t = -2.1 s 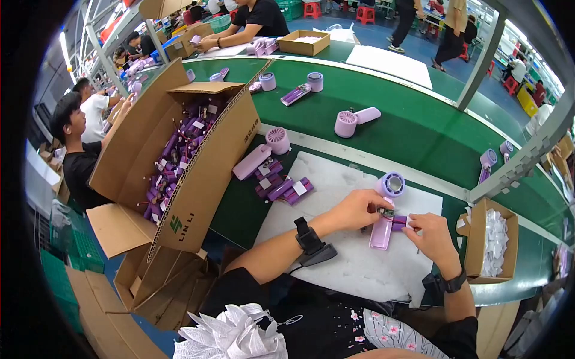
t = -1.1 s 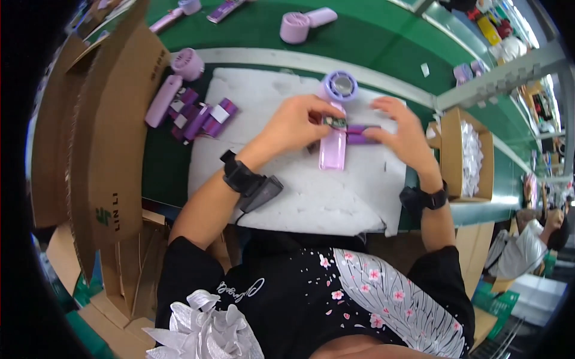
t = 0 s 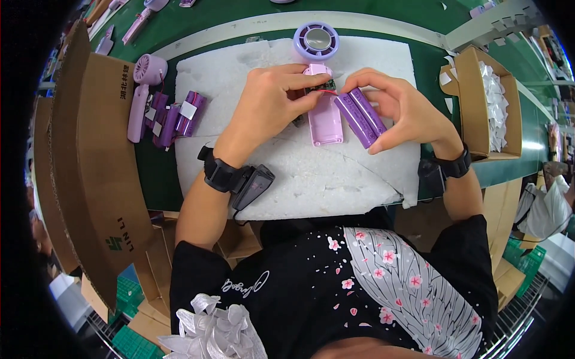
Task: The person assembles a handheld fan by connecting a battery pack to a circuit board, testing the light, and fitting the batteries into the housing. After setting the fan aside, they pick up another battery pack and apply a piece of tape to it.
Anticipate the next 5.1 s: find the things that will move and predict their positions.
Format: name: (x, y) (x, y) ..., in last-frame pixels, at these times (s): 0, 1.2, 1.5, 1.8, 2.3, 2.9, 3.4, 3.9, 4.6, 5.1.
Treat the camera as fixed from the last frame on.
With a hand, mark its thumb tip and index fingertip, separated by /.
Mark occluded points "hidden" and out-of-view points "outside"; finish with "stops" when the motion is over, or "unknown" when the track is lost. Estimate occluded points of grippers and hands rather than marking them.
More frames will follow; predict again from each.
lilac handheld fan with open handle: (322, 84) (323, 79) (322, 80) (323, 81) (339, 83) (328, 90) outside stops
lilac handheld fan with open handle: outside outside outside outside outside outside outside (352, 62) (363, 94) (449, 90)
purple two-cell battery pack: (361, 118) (331, 115) (330, 114) (327, 113) (342, 115) (329, 129) outside stops
left hand: (317, 93)/(326, 74) (315, 93)/(331, 76) (317, 90)/(332, 74) (320, 93)/(334, 72) (325, 116)/(330, 79) (324, 124)/(337, 90) (313, 75)/(310, 55) (305, 73)/(299, 39) (340, 112)/(337, 96) (250, 71)/(255, 52)
right hand: (373, 153)/(339, 88) (343, 147)/(336, 114) (342, 144)/(339, 119) (339, 142)/(342, 121) (331, 116)/(334, 92) (340, 147)/(334, 114) outside (391, 4)/(351, 11) (365, 68)/(368, 33) (438, 47)/(435, 15)

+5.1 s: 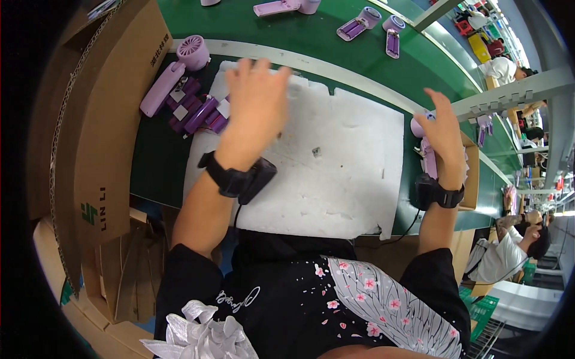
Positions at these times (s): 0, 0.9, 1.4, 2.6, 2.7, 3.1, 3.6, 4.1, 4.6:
lilac handheld fan with open handle: (288, 6) (335, 32) (350, 138) (342, 134) stops
purple two-cell battery pack: (219, 116) (276, 59) (345, 87) (385, 125) (387, 127) (375, 144) (363, 153) (359, 153) (358, 153)
left hand: (272, 89)/(283, 75) (276, 50)/(270, 47) (316, 71)/(325, 67) (335, 135)/(346, 112) (333, 133)/(343, 109) (319, 150)/(319, 133) (320, 152)/(319, 141) (319, 154)/(320, 143) (321, 152)/(325, 143)
right hand: (420, 114)/(425, 90) (349, 49)/(349, 40) (354, 162)/(347, 140) (399, 113)/(381, 104) (403, 111)/(386, 103) (344, 138)/(347, 130) (331, 151)/(334, 138) (335, 148)/(338, 141) (334, 152)/(337, 145)

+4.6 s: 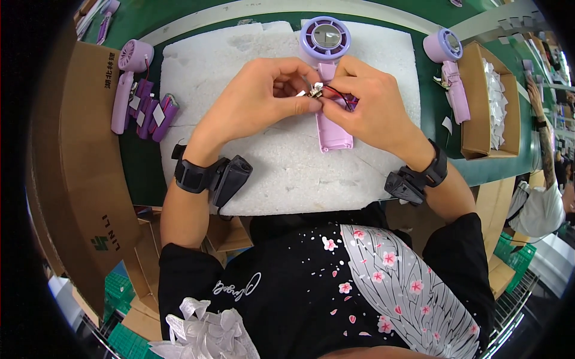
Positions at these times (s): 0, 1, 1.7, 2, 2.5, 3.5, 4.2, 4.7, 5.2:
purple two-cell battery pack: (350, 101) (349, 108) (356, 95) (357, 94) (352, 95) (353, 99) (349, 110) (360, 105) (363, 102)
left hand: (310, 106)/(313, 93) (302, 102)/(311, 88) (310, 85)/(311, 85) (305, 94)/(311, 85) (297, 95)/(309, 68) (298, 87)/(308, 64) (297, 87)/(307, 73) (311, 95)/(322, 75) (310, 91)/(321, 75)
right hand: (328, 102)/(331, 92) (327, 103)/(326, 93) (327, 91)/(328, 85) (324, 95)/(322, 87) (323, 97)/(320, 89) (322, 87)/(324, 61) (324, 86)/(330, 69) (336, 86)/(340, 76) (335, 91)/(340, 80)

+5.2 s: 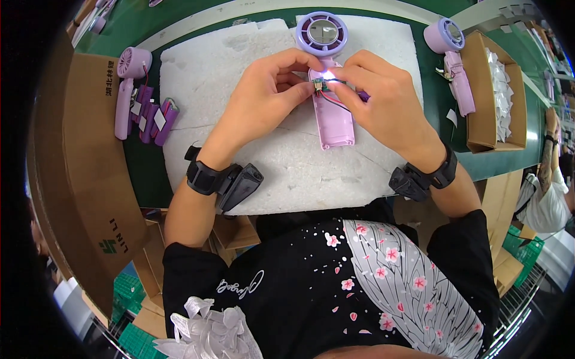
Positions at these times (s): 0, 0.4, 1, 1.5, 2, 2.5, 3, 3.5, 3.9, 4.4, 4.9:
lilac handheld fan with open handle: (328, 80) (329, 79) (311, 66) (310, 66) (315, 65) (318, 61) (321, 62) stops
purple two-cell battery pack: (363, 97) (362, 95) (353, 87) (349, 87) (350, 86) (351, 84) (361, 85) (366, 92) (360, 113) (356, 112) (328, 109)
left hand: (309, 88)/(320, 72) (305, 84)/(323, 75) (295, 82)/(309, 59) (295, 79)/(311, 59) (299, 80)/(313, 58) (302, 76)/(319, 56) (303, 77)/(319, 58) (307, 78)/(318, 56) (311, 78)/(317, 56) (310, 78)/(319, 57) (306, 77)/(321, 59)
right hand: (334, 87)/(339, 76) (336, 77)/(342, 68) (363, 84)/(363, 74) (362, 95)/(365, 89) (368, 93)/(370, 89) (368, 91)/(367, 83) (497, 66)/(497, 64) (363, 107)/(353, 76) (378, 145)/(336, 72) (371, 150)/(338, 80) (341, 137)/(325, 84)

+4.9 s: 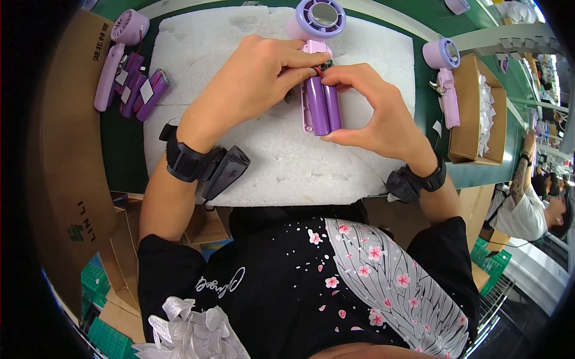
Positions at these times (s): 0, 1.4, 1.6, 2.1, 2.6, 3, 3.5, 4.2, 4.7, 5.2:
lilac handheld fan with open handle: (447, 81) (447, 81) (447, 81) (447, 81) (447, 81) (447, 81) (436, 84) (376, 39) (347, 58) (342, 59)
lilac handheld fan with open handle: (317, 63) (320, 65) (319, 64) (324, 61) (331, 66) (329, 71) outside outside outside hidden
purple two-cell battery pack: (323, 106) (321, 99) (318, 97) (321, 93) (325, 101) (324, 110) outside outside outside hidden
purple two-cell battery pack: (151, 94) (151, 94) (151, 94) (151, 94) (151, 94) (151, 94) (151, 94) (149, 112) (154, 58) (222, 44)
left hand: (305, 71)/(323, 55) (309, 93)/(322, 54) (307, 94)/(321, 53) (310, 100)/(325, 50) (321, 107)/(334, 61) (317, 113)/(337, 67) (223, 53)/(224, 28) (171, 84)/(181, 51) (161, 44)/(167, 18) (210, 17)/(206, 20)
right hand: (331, 135)/(324, 80) (325, 126)/(348, 103) (323, 125)/(346, 102) (317, 116)/(330, 74) (330, 85)/(331, 72) (325, 134)/(326, 89) (420, 37)/(437, 16) (369, 60)/(394, 22) (336, 62)/(364, 17) (331, 65)/(357, 16)

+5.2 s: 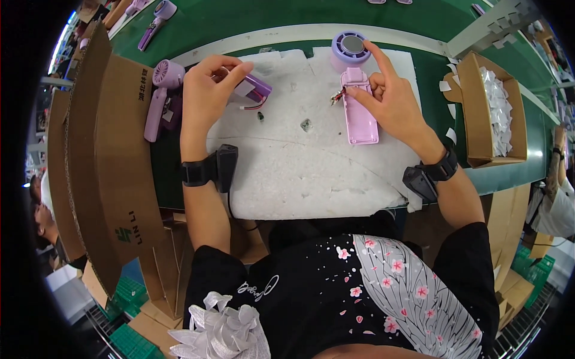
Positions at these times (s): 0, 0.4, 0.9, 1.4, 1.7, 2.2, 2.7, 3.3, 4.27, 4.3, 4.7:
lilac handheld fan with open handle: (356, 87) (350, 91) (352, 96) (352, 96) (352, 96) (352, 96) (352, 96) (352, 99) (344, 100) stops
purple two-cell battery pack: (249, 87) (257, 55) (337, 93) (339, 90) (336, 91) (355, 89) (379, 113) (374, 103) (359, 118) (358, 118) (360, 123)
left hand: (239, 61)/(237, 63) (231, 54)/(237, 54) (303, 85)/(318, 73) (303, 92)/(319, 67) (304, 93)/(318, 66) (323, 108)/(328, 85) (330, 120)/(327, 100) (327, 119)/(331, 102) (313, 120)/(331, 105) (312, 121)/(330, 106) (324, 120)/(328, 108)
right hand: (351, 93)/(366, 42) (347, 97)/(359, 53) (350, 109)/(349, 72) (354, 105)/(352, 83) (359, 100)/(360, 89) (384, 66)/(371, 66) (358, 80)/(361, 66) (349, 110)/(355, 55) (344, 117)/(335, 67) stops

